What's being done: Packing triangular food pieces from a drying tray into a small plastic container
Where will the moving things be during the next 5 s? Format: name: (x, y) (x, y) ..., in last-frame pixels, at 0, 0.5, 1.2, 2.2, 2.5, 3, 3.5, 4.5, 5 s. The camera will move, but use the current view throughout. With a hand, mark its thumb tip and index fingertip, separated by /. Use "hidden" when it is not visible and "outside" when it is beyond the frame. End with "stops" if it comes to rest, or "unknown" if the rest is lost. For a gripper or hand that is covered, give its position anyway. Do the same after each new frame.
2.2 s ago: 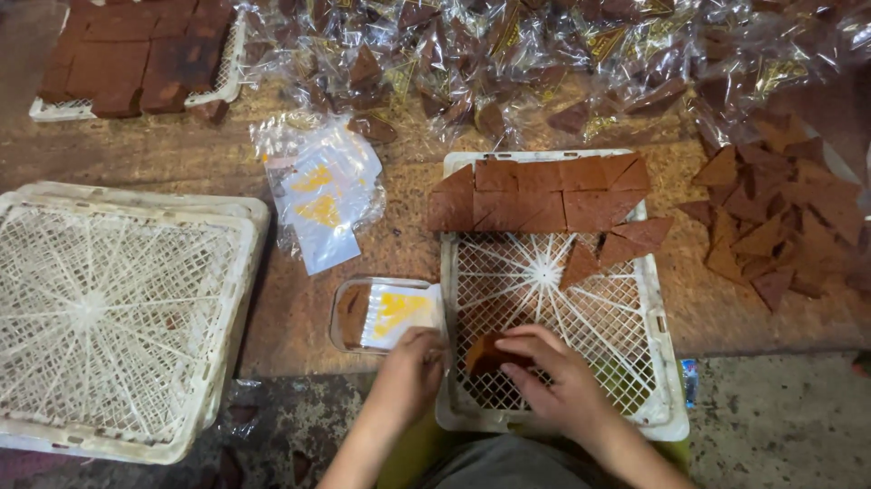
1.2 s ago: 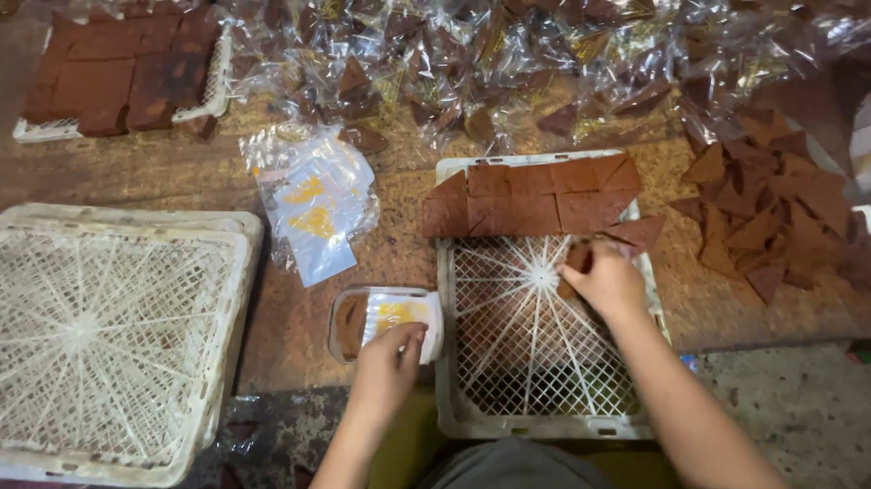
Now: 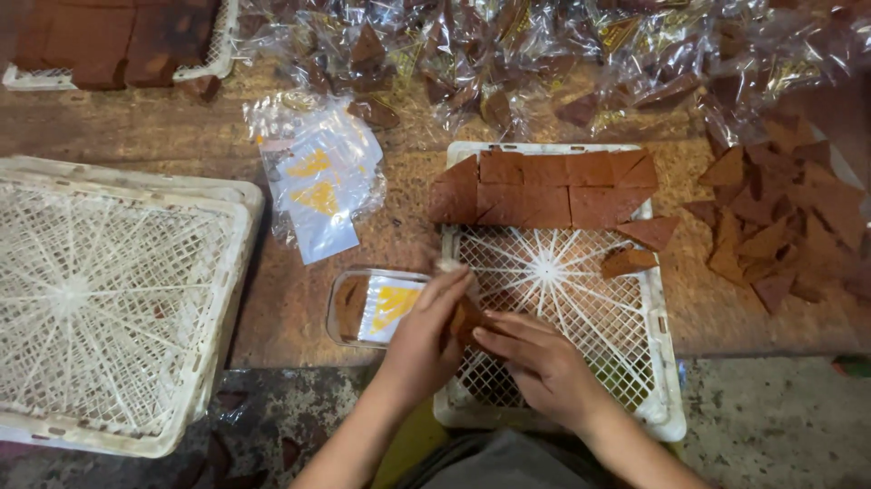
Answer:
brown triangular food piece: (465, 321) (504, 362) hidden hidden hidden hidden hidden hidden hidden
brown triangular food piece: (627, 262) (627, 262) (627, 262) (554, 309) hidden hidden hidden hidden hidden
brown triangular food piece: (651, 232) (651, 232) (651, 232) (651, 232) (641, 232) (511, 294) (521, 313) hidden hidden
brown triangular food piece: hidden hidden hidden hidden hidden hidden hidden (563, 317) (560, 279)
clear wrapper with yellow print: (455, 296) (500, 365) hidden hidden hidden hidden hidden hidden hidden
clear wrapper with yellow print: hidden (405, 312) (408, 309) (549, 318) hidden hidden hidden hidden hidden
clear wrapper with yellow print: hidden hidden hidden hidden (407, 305) (411, 302) (516, 316) hidden hidden
left hand: (456, 330)/(475, 280) (490, 380)/(530, 342) (431, 339)/(424, 341) (457, 344)/(471, 320) (430, 339)/(430, 334) (426, 326)/(449, 291) (472, 333)/(483, 330) (434, 334)/(442, 330) (441, 360)/(456, 318)
right hand: (507, 351)/(475, 332) (501, 371)/(487, 352) (669, 246)/(667, 214) (558, 312)/(532, 272) (646, 251)/(647, 210) (529, 318)/(533, 294) (542, 305)/(512, 262) (559, 330)/(564, 303) (574, 298)/(565, 278)

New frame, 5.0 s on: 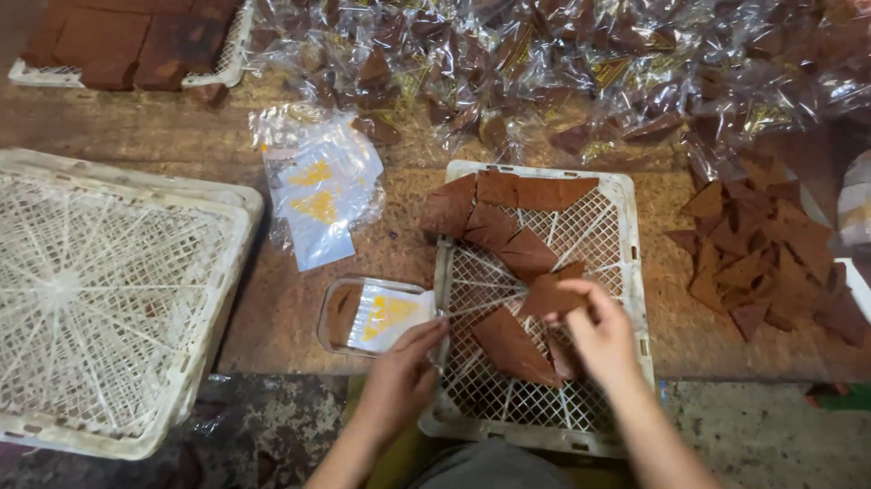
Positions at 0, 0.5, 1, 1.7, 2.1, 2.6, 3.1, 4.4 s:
brown triangular food piece: (550, 295) (523, 374) hidden hidden hidden hidden hidden hidden
brown triangular food piece: (563, 357) (566, 353) (567, 350) (504, 359) hidden hidden hidden hidden
brown triangular food piece: (498, 333) (498, 333) (498, 333) (498, 333) (498, 333) (498, 333) (498, 333) (481, 329)
clear wrapper with yellow print: (400, 318) (524, 380) hidden hidden hidden hidden hidden hidden
clear wrapper with yellow print: hidden (392, 321) (399, 313) (478, 328) hidden hidden hidden hidden
left hand: (432, 369)/(449, 328) (477, 380)/(499, 363) (409, 341)/(415, 331) (490, 401)/(520, 346) (419, 354)/(419, 340) (421, 363)/(424, 345) (425, 363)/(451, 333) (421, 342)/(415, 359)
right hand: (562, 314)/(555, 295) (547, 363)/(514, 328) (575, 377)/(570, 333) (512, 358)/(503, 340) (566, 346)/(568, 306) (547, 382)/(519, 349) (524, 379)/(527, 342) (494, 362)/(481, 331)

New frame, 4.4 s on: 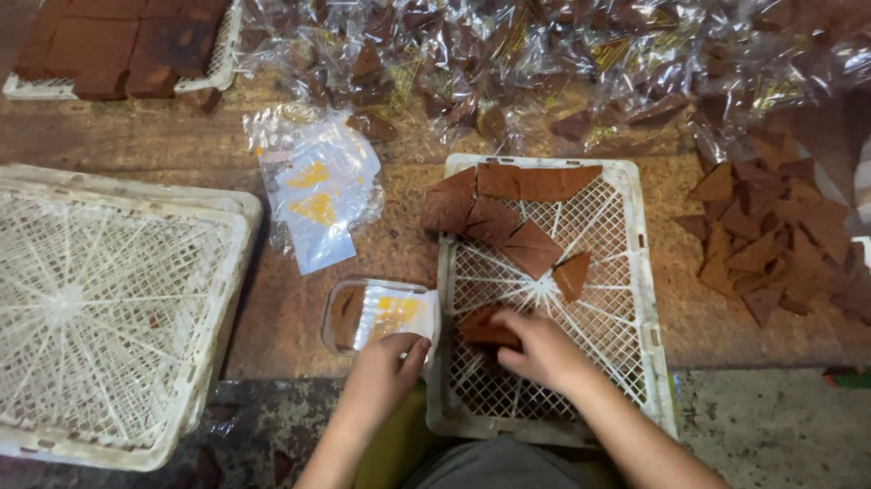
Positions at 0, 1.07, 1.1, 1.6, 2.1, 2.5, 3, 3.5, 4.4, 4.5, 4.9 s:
brown triangular food piece: hidden (481, 353) (479, 352) (499, 331) (506, 345) hidden hidden hidden hidden hidden hidden
brown triangular food piece: (536, 255) (536, 255) (536, 255) (536, 255) (536, 255) (524, 244) (513, 336) (498, 342) hidden hidden hidden
brown triangular food piece: (523, 238) (523, 238) (523, 238) (523, 238) (523, 238) (524, 272) (525, 314) (529, 316) (482, 339) (480, 351) hidden
clear wrapper with yellow print: hidden (397, 317) (398, 318) (405, 322) (506, 348) hidden hidden hidden hidden hidden hidden
left hand: (425, 343)/(420, 361) (420, 359)/(419, 349) (428, 353)/(420, 345) (450, 352)/(468, 311) (477, 372)/(497, 351) (433, 342)/(431, 342) (400, 359)/(420, 323) (492, 373)/(512, 335) (458, 351)/(470, 312) (490, 334)/(480, 331) (431, 343)/(437, 337)
right hand: (501, 360)/(487, 330) (507, 357)/(474, 320) (498, 372)/(467, 332) (492, 343)/(492, 309) (529, 347)/(501, 320) (500, 279)/(524, 209) (532, 335)/(532, 331) (503, 352)/(489, 347) (511, 364)/(492, 318) (504, 378)/(490, 358) (564, 291)/(569, 250)

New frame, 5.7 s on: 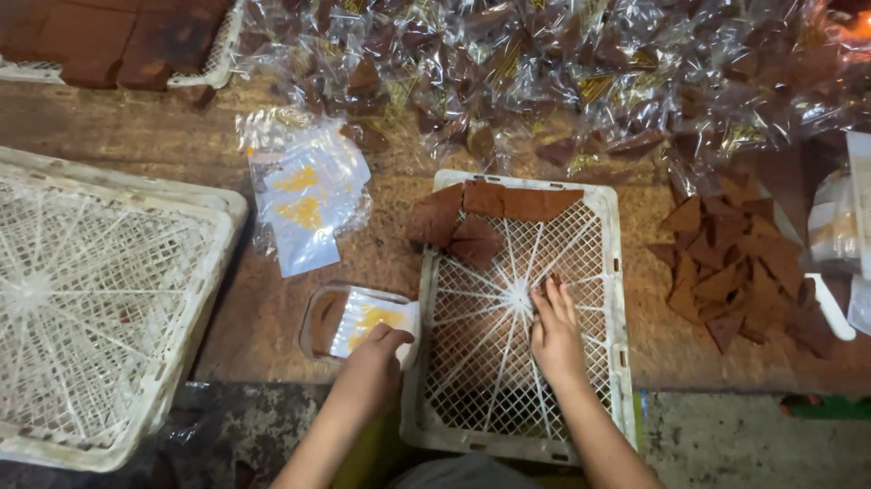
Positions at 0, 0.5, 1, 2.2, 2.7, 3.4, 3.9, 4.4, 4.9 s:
brown triangular food piece: (551, 287) (553, 287) (563, 302) (482, 295) hidden hidden hidden hidden hidden
brown triangular food piece: (476, 249) (476, 249) (476, 249) (476, 249) (480, 262) (467, 342) hidden hidden hidden
brown triangular food piece: (471, 230) (471, 230) (471, 230) (471, 230) (480, 249) (504, 323) (504, 323) (516, 345) (460, 318)
clear wrapper with yellow print: hidden hidden hidden hidden hidden hidden (378, 327) (379, 326) (463, 323)
left hand: (388, 362)/(411, 343) (390, 362)/(411, 337) (391, 353)/(401, 330) (429, 355)/(445, 334) (415, 371)/(406, 355) (431, 362)/(443, 326) (402, 381)/(413, 353) (406, 363)/(415, 350) (475, 392)/(504, 357)
right hand: (540, 324)/(531, 289) (540, 328)/(529, 293) (554, 320)/(569, 297) (498, 309)/(478, 285) (479, 280)/(482, 241) (494, 366)/(478, 338) (511, 323)/(504, 275) (517, 353)/(519, 330) (496, 347)/(484, 309)

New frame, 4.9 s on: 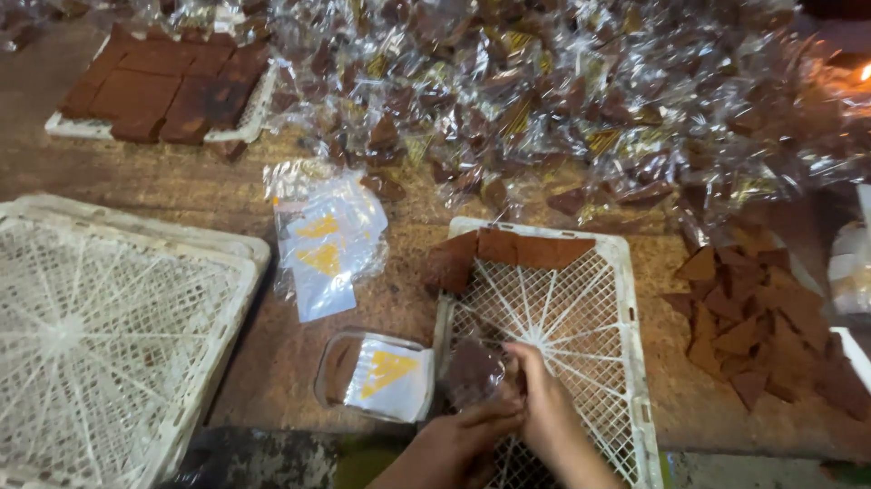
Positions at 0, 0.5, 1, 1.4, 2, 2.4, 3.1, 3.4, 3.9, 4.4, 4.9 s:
brown triangular food piece: (446, 272) (435, 266) (490, 357) (468, 388) hidden hidden hidden hidden hidden hidden hidden
brown triangular food piece: hidden hidden (494, 339) (503, 370) (503, 370) (513, 368) (501, 390) (454, 383) (489, 367) hidden hidden
clear wrapper with yellow print: hidden hidden hidden hidden (393, 371) (393, 371) (396, 368) (395, 369) (460, 367) hidden hidden
left hand: (488, 446)/(518, 410) (427, 402)/(421, 410) (406, 408)/(421, 386) (450, 416)/(471, 372) (414, 427)/(407, 421) (402, 408)/(402, 397) (406, 408)/(426, 368) (413, 396)/(432, 369) (453, 447)/(493, 408) (425, 409)/(415, 412) (421, 405)/(414, 419)
right hand: (510, 397)/(497, 357) (427, 304)/(417, 252) (511, 375)/(515, 373) (497, 427)/(479, 390) (481, 387)/(476, 348) (513, 382)/(509, 353) (491, 405)/(486, 374) (470, 416)/(451, 384) (477, 387)/(477, 353) (493, 258)/(482, 212) (491, 286)/(484, 233)

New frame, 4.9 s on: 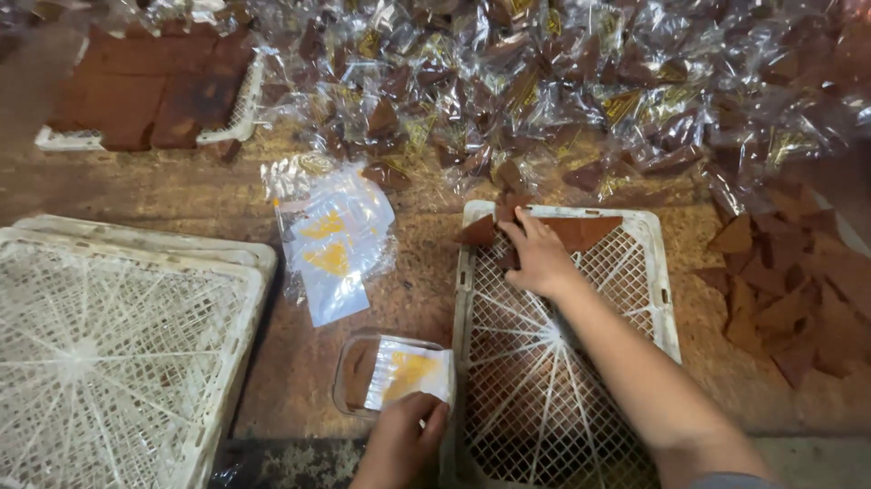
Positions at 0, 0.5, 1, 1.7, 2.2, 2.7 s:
brown triangular food piece: (510, 217) (503, 224) (557, 336) (533, 445) hidden hidden
brown triangular food piece: hidden hidden (571, 324) (583, 387) (564, 386) (502, 384)
clear wrapper with yellow print: (411, 375) (412, 381) (420, 375) (540, 473) hidden hidden
clear wrapper with yellow print: hidden hidden hidden (418, 393) (421, 384) (461, 334)
left hand: (444, 407)/(438, 422) (426, 420)/(419, 435) (446, 428)/(449, 424) (510, 454)/(530, 422) (424, 407)/(432, 403) (493, 397)/(502, 353)
right hand: (508, 277)/(497, 220) (502, 252)/(496, 205) (561, 341)/(564, 311) (549, 425)/(515, 400) (569, 408)/(563, 343) (508, 404)/(496, 368)

